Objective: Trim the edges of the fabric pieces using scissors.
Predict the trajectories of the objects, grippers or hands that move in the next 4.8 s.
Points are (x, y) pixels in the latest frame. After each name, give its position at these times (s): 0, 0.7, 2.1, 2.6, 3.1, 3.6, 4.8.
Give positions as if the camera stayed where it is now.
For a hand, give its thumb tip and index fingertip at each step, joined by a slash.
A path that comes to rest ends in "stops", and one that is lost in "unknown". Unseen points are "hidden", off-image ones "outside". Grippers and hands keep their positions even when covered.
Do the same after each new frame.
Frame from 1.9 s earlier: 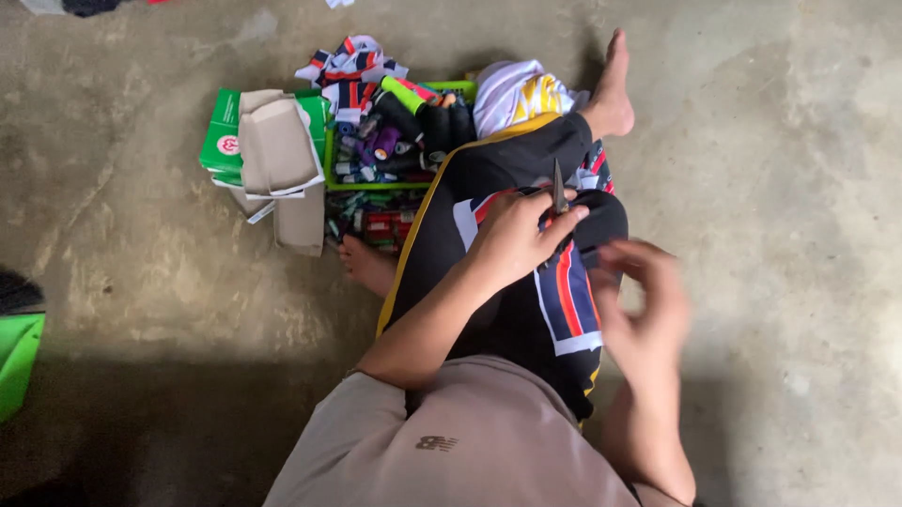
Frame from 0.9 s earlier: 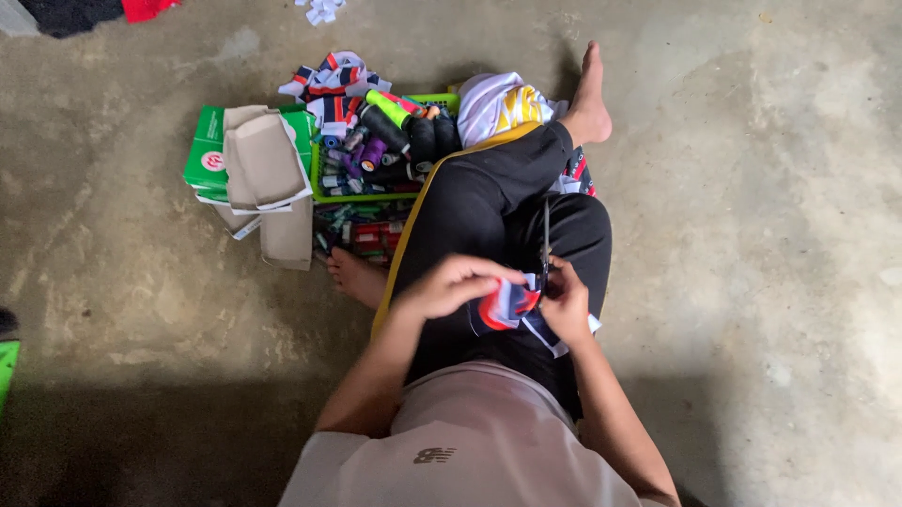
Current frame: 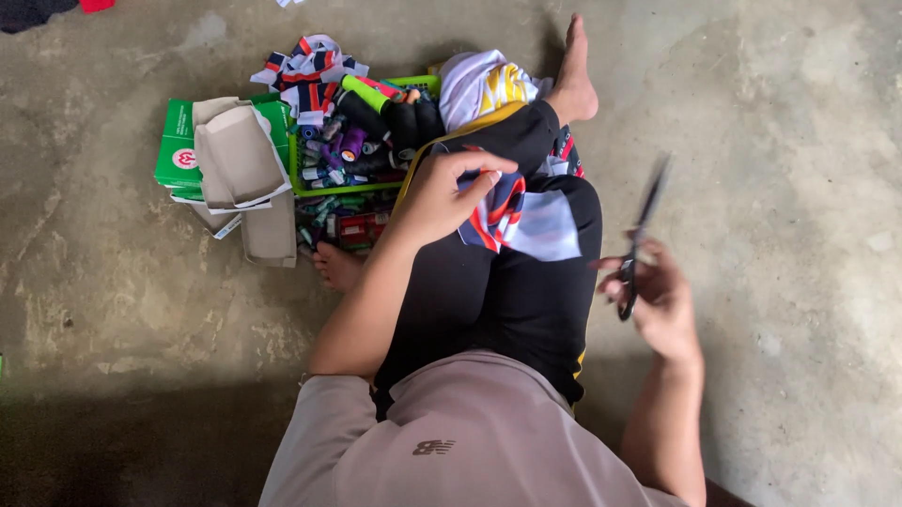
black-handled scissors: (637, 239) (545, 270) (530, 284) (527, 288) (524, 290) (538, 257) (568, 248)
navy fabric piece with red and white stripes: (507, 214) (518, 188) (519, 213) (518, 217) (505, 189) (491, 267) (517, 239)
left hand: (493, 175)/(517, 163) (524, 200)/(546, 131) (529, 247)/(546, 147) (526, 259)/(548, 155) (505, 208)/(507, 117) (461, 246)/(475, 218) (488, 227)/(499, 201)
right hand: (607, 287)/(631, 239) (565, 341)/(545, 262) (521, 361)/(538, 272) (506, 360)/(534, 279) (492, 335)/(540, 280) (532, 297)/(540, 255) (551, 280)/(565, 242)

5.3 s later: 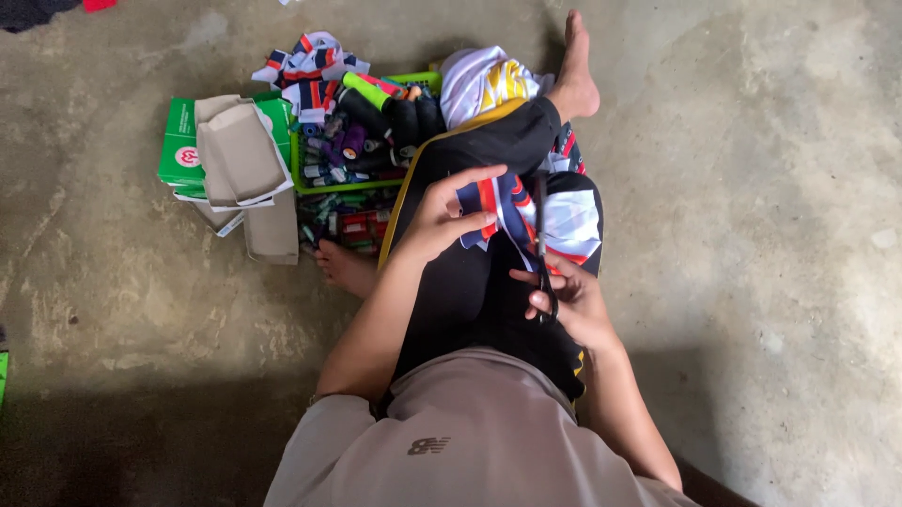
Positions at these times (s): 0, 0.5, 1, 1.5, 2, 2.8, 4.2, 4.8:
black-handled scissors: (543, 253) (556, 266) (540, 268) (539, 262) (538, 268) (539, 274) (533, 282) (531, 285)
navy fabric piece with red and white stripes: (514, 214) (511, 163) (505, 167) (518, 182) (515, 185) (522, 192) (521, 198) (520, 204)
left hand: (497, 219)/(502, 172) (521, 173)/(521, 96) (518, 192)/(521, 101) (524, 224)/(534, 123) (525, 220)/(535, 131) (528, 234)/(540, 140) (524, 248)/(528, 139) (522, 254)/(530, 143)
right hand: (529, 299)/(533, 253) (569, 332)/(541, 261) (552, 338)/(532, 263) (540, 336)/(530, 254) (538, 345)/(529, 258) (537, 350)/(528, 261) (511, 344)/(529, 270) (509, 346)/(527, 271)

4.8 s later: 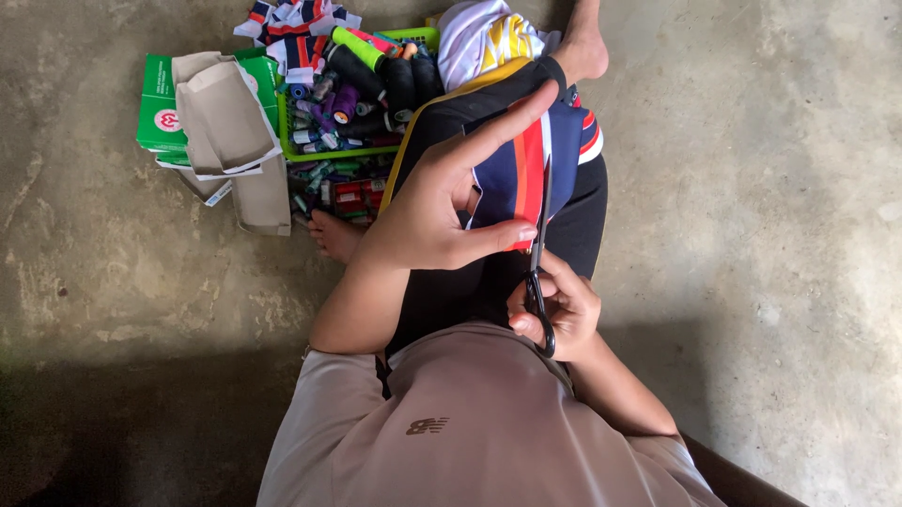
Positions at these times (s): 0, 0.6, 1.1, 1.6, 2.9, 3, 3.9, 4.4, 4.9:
black-handled scissors: (537, 256) (536, 255) (584, 251) (545, 234) (555, 222) (550, 228) (542, 261) (542, 255) (540, 252)
navy fabric piece with red and white stripes: (530, 169) (529, 171) (524, 166) (498, 253) (518, 191) (505, 181) (499, 154) (516, 167) (519, 170)
left hand: (531, 224)/(544, 98) (534, 233)/(546, 104) (536, 239)/(539, 124) (466, 260)/(478, 237) (501, 179)/(522, 146) (509, 159)/(522, 121) (510, 156)/(530, 120) (521, 198)/(542, 111) (526, 212)/(542, 105)
right hand: (513, 320)/(533, 241) (510, 316)/(535, 243) (512, 279)/(571, 236) (532, 272)/(538, 234) (535, 274)/(559, 210) (539, 287)/(554, 217) (536, 327)/(549, 248) (540, 326)/(545, 243) (533, 327)/(543, 236)

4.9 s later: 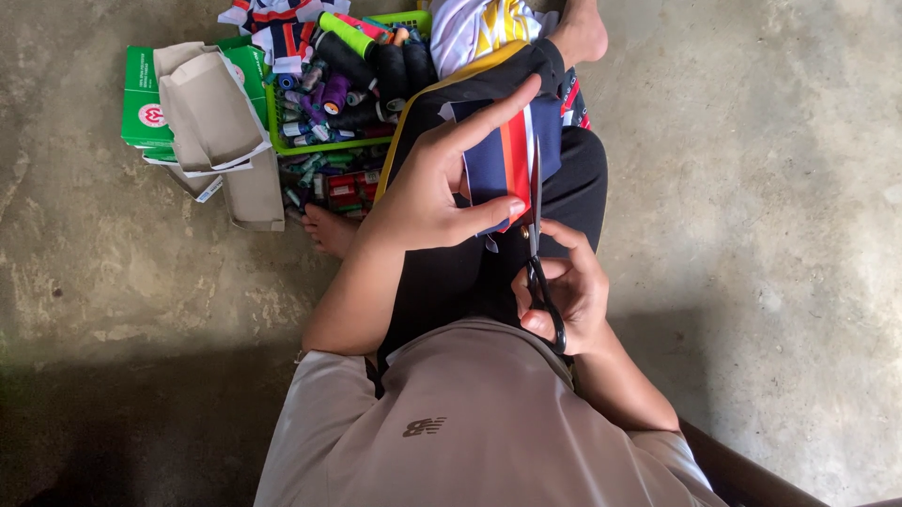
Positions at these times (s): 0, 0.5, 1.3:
right hand: (527, 319)/(537, 226) (512, 308)/(536, 228) (504, 300)/(535, 228)

